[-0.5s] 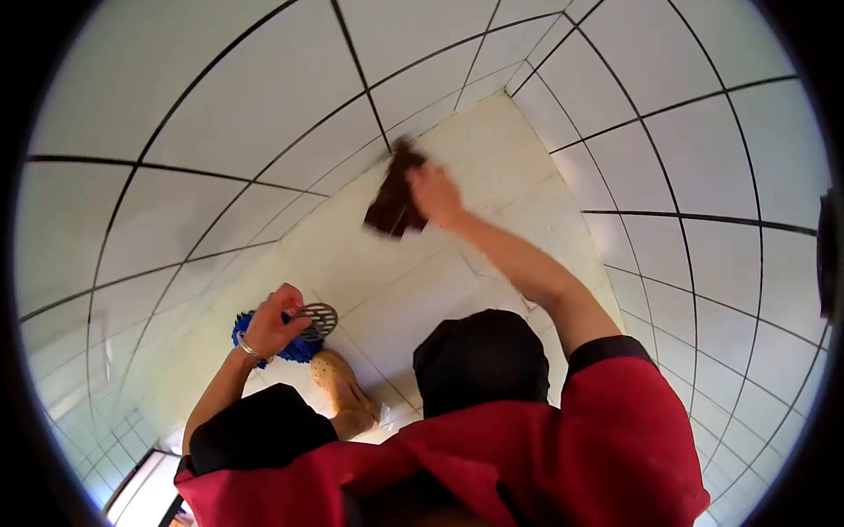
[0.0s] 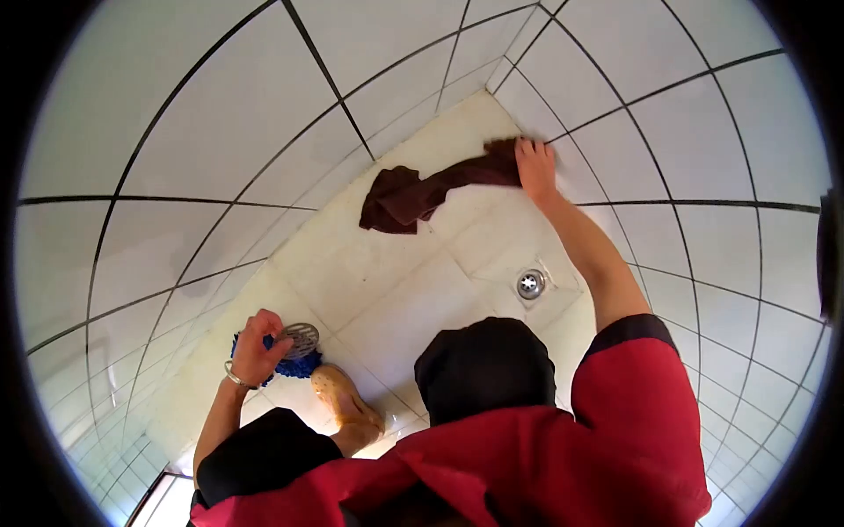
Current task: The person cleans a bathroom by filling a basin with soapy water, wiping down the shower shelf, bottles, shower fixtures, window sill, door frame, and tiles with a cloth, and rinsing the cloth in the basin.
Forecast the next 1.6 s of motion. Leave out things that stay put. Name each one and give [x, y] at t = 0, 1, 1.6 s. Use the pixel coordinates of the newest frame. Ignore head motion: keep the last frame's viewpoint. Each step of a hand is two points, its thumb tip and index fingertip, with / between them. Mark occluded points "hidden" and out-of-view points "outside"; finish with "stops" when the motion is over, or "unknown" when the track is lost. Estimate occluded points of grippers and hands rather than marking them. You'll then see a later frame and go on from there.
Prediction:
dark brown cloth: [435, 188] [732, 71] [541, 155]
round metal drain cover: [298, 340] [318, 332] [291, 368]
left hand: [288, 346]/[279, 331] [309, 337]/[304, 323] [281, 374]/[275, 365]

